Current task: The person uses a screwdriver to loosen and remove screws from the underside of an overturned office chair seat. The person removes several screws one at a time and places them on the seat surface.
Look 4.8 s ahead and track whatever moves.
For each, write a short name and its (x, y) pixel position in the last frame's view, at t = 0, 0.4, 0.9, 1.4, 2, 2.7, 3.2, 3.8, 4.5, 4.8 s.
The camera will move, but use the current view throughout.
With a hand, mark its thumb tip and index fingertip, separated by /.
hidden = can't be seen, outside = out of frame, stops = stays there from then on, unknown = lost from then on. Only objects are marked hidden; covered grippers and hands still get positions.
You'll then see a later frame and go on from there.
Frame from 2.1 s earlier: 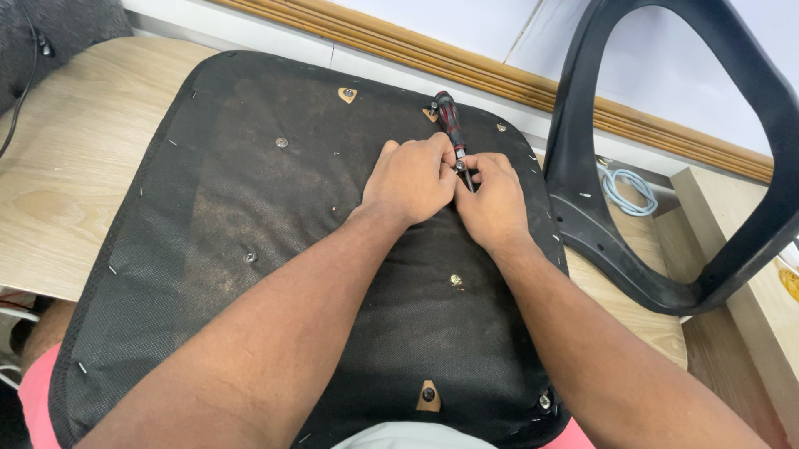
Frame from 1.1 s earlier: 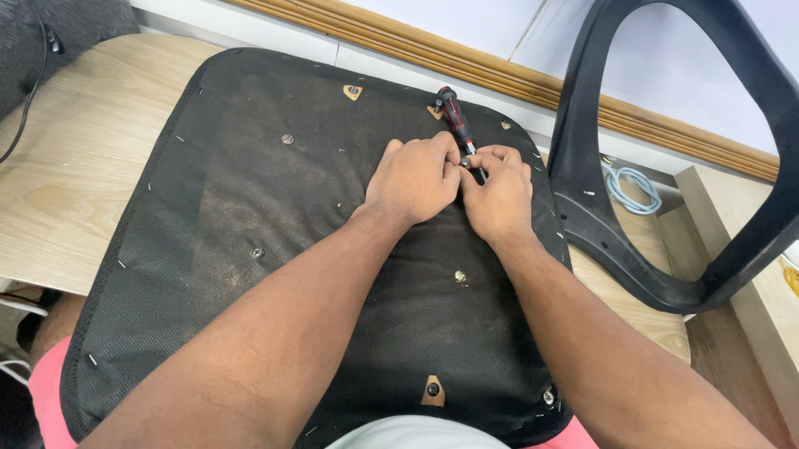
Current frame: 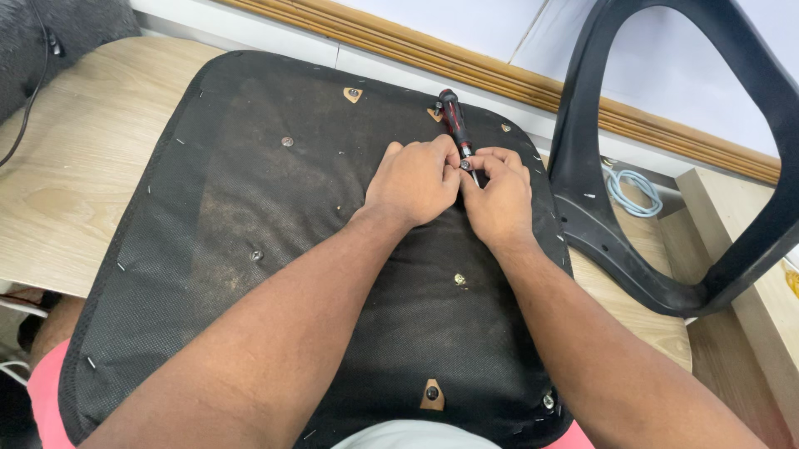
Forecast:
red and black screwdriver: (459, 132) (459, 133) (459, 133) (460, 134) (462, 133) (465, 133) (467, 131) (489, 122) (447, 126) (510, 109)
left hand: (451, 169)/(449, 169) (450, 169)/(450, 164) (453, 169)/(452, 162) (451, 170)/(450, 166) (450, 171)/(451, 167) (453, 169)/(453, 166) (448, 173)/(453, 157) (448, 176)/(453, 171) (445, 173)/(444, 148) (445, 173)/(446, 152)
right hand: (459, 176)/(466, 168) (460, 177)/(465, 167) (460, 176)/(466, 165) (459, 176)/(467, 168) (458, 177)/(470, 169) (460, 177)/(468, 171) (464, 173)/(470, 164) (500, 161)/(506, 137) (481, 140)/(468, 154) (509, 138)/(496, 164)

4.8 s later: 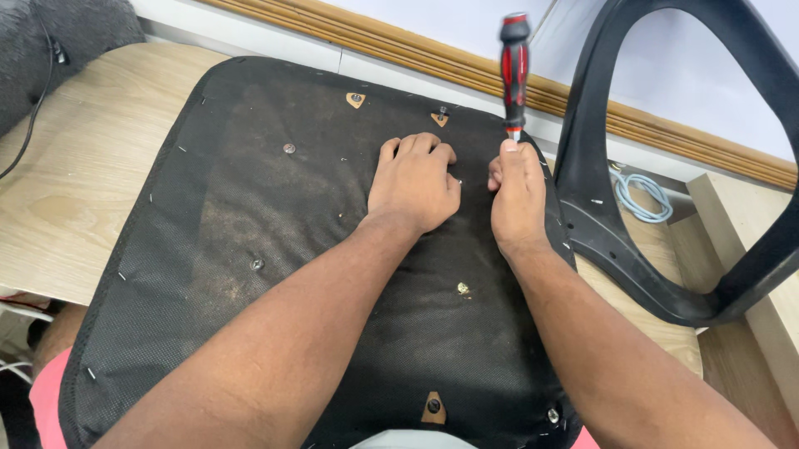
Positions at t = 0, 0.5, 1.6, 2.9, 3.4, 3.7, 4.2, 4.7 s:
red and black screwdriver: (514, 115) (541, 123) (529, 57) (465, 116) (476, 126) (484, 137) stops
black screw: (442, 114) (442, 114) (442, 114) (450, 106) (451, 107) (454, 107) (456, 101) (458, 101)
left hand: (449, 178)/(449, 157) (476, 210)/(476, 185) (459, 148)/(447, 116) (453, 127)/(439, 124) (456, 127)/(444, 122) (454, 126)/(446, 116) (453, 124)/(438, 130) (454, 118)/(443, 119)
right hand: (513, 143)/(500, 169) (520, 137)/(505, 163) (493, 78)/(484, 72) (481, 154)/(480, 150) (500, 160)/(496, 160) (505, 165)/(506, 164) (493, 171)/(504, 161) (499, 165)/(512, 149)

